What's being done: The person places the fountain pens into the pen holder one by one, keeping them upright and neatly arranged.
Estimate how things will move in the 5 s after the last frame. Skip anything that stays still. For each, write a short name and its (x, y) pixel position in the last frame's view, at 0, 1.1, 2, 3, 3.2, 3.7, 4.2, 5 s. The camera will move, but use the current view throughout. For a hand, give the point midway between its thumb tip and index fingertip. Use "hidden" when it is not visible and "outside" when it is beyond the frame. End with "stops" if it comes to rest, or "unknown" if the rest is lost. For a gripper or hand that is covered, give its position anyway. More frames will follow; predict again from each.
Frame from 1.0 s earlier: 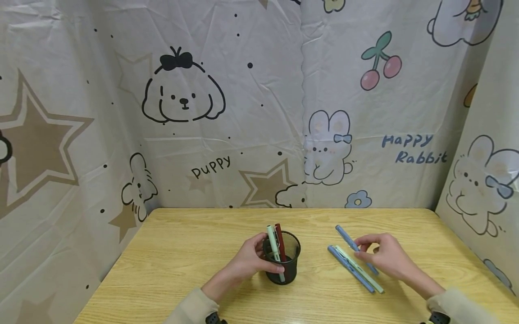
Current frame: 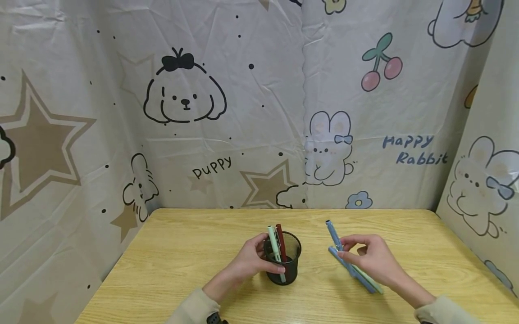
blue fountain pen: (340, 248) (319, 238) (298, 230) (282, 238) (282, 241) (281, 244) (280, 245) (277, 255)
right hand: (334, 246) (314, 238) (294, 230) (279, 237) (278, 240) (277, 242) (276, 244) (307, 239)

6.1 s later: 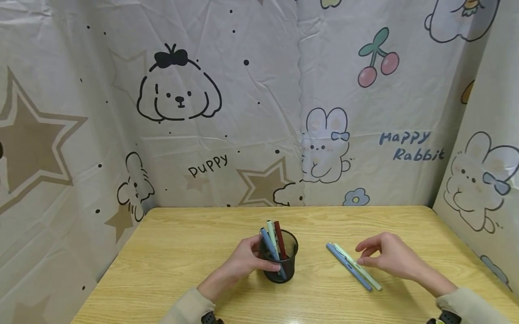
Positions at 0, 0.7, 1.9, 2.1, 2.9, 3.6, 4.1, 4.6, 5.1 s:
light green fountain pen: (358, 266) (358, 266) (361, 267) (364, 267) (368, 266) stops
right hand: (352, 253) (354, 259) (352, 261) (355, 261) (358, 261) stops

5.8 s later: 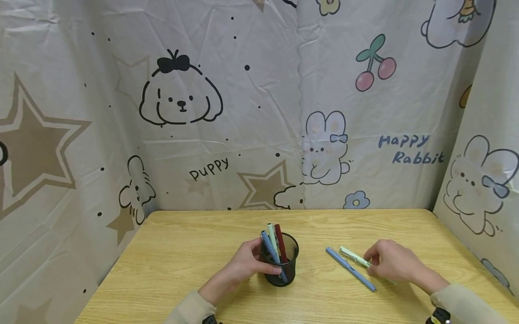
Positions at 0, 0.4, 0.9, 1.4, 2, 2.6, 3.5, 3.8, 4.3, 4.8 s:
light green fountain pen: (368, 265) (366, 262) (362, 258) (358, 258) (353, 256) (347, 253) (333, 249) (328, 248) (317, 237) (310, 230)
right hand: (362, 264) (359, 261) (355, 256) (351, 255) (346, 252) (340, 249) (327, 248) (322, 247) (313, 236) (305, 230)

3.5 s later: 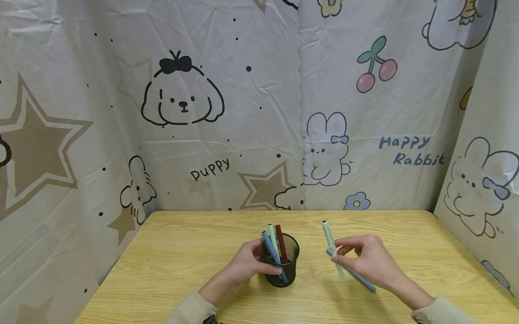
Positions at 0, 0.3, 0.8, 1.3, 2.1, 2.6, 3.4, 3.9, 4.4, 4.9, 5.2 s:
light green fountain pen: (333, 250) (328, 248) (318, 237) (311, 230) (292, 229) (286, 234) (284, 238) (279, 253) stops
right hand: (328, 249) (323, 247) (314, 237) (306, 231) (288, 229) (281, 233) (281, 237) (282, 239) (306, 232) (334, 243) (341, 251)

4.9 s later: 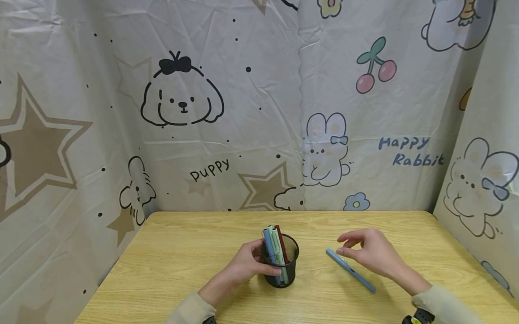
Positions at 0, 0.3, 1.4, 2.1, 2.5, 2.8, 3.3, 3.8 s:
right hand: (333, 243) (341, 252) (344, 267) (345, 269) (347, 270) (345, 269) (347, 271) (348, 272)

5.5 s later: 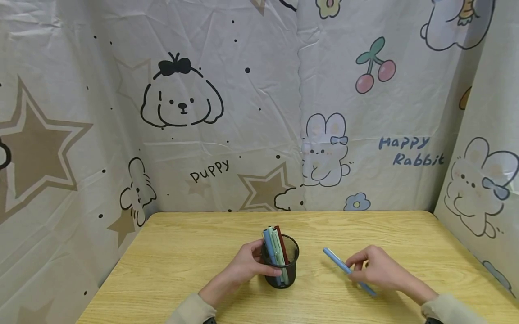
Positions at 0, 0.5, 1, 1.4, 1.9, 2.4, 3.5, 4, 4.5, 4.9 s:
blue fountain pen: (349, 272) (343, 267) (336, 262) (333, 259) (330, 255) (327, 250) (303, 232) (290, 233) (284, 238) (282, 241)
right hand: (343, 269) (337, 264) (331, 260) (329, 257) (327, 253) (322, 248) (300, 232) (287, 232) (280, 237) (278, 239)

